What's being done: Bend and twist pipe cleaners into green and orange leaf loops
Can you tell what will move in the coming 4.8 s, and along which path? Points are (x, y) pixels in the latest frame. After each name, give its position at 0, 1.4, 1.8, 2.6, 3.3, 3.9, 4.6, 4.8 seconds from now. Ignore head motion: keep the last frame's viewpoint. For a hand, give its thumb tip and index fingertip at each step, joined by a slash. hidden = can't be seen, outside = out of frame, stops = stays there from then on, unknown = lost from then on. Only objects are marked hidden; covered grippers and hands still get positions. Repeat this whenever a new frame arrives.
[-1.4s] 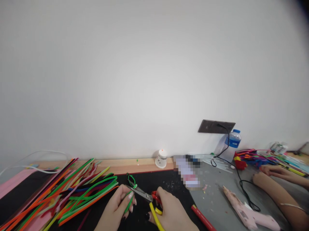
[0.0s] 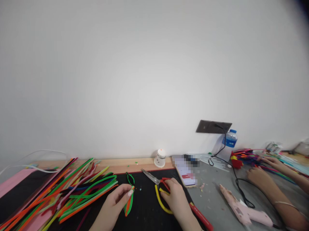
red and yellow scissors: (160, 184) (163, 187) (160, 185) (157, 193) (151, 197) (151, 199) (153, 200) (158, 191)
green and orange pipe cleaner leaf: (129, 203) (141, 203) (128, 202) (126, 193) (123, 193) (122, 194) (124, 195) (125, 195)
left hand: (133, 191)/(133, 192) (139, 198)/(143, 199) (132, 188)/(136, 190) (132, 189)/(135, 190) (130, 190)/(130, 198) (130, 191)/(131, 194) (132, 191)/(132, 198) (132, 190)/(132, 196)
right hand: (166, 191)/(164, 186) (145, 202)/(141, 211) (164, 193)/(161, 187) (155, 200)/(161, 200) (147, 214)/(155, 200) (149, 213)/(157, 205) (158, 206)/(159, 210) (159, 197)/(162, 197)

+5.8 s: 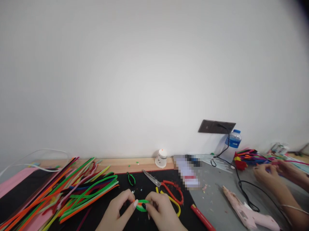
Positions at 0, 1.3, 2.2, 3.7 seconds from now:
green and orange pipe cleaner leaf: (141, 205) (141, 207) (141, 182) (140, 183)
left hand: (137, 200)/(134, 209) (138, 205)/(131, 221) (136, 203)/(126, 215) (127, 184)/(133, 196)
right hand: (148, 205)/(147, 211) (148, 202)/(151, 212) (150, 180)/(148, 178) (140, 194)/(135, 193)

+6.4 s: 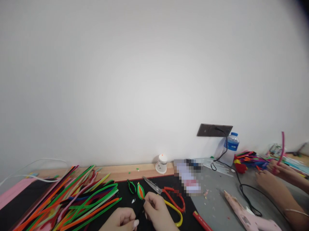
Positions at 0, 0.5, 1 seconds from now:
right hand: (144, 203)/(146, 210) (141, 203)/(145, 209) (145, 195)/(144, 205)

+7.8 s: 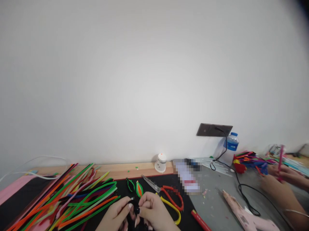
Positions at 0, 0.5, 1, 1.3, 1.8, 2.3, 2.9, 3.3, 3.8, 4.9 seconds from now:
black pipe cleaner: (135, 208) (134, 208) (134, 205) (137, 205) (139, 206) (138, 208) (136, 214) (137, 210) (137, 216) (137, 212)
left hand: (135, 201)/(133, 211) (134, 206)/(137, 205) (135, 206)/(138, 206) (137, 208)/(138, 201) (141, 212)/(139, 219) (141, 212)/(139, 218) (141, 220)/(136, 220) (138, 222)/(133, 223) (139, 226)/(135, 228) (141, 216)/(140, 230)
right hand: (136, 209)/(140, 205) (134, 218)/(139, 210) (138, 210)/(140, 208) (142, 204)/(142, 206) (141, 203)/(143, 206) (136, 204)/(144, 206) (134, 210)/(143, 210) (138, 205)/(138, 196) (137, 212)/(135, 209) (137, 208)/(133, 207)

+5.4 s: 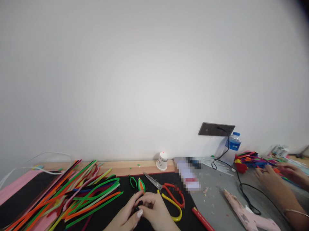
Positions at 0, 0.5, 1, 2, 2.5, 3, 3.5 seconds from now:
green pipe cleaner: (96, 209) (93, 208) (105, 198) (129, 198) (135, 198) (136, 204) hidden
right hand: (136, 210)/(134, 209) (115, 208)/(111, 202) (129, 197)/(125, 196) (145, 200)/(143, 198) (145, 203)/(145, 198) (151, 189)/(150, 192) (152, 188)/(152, 196)

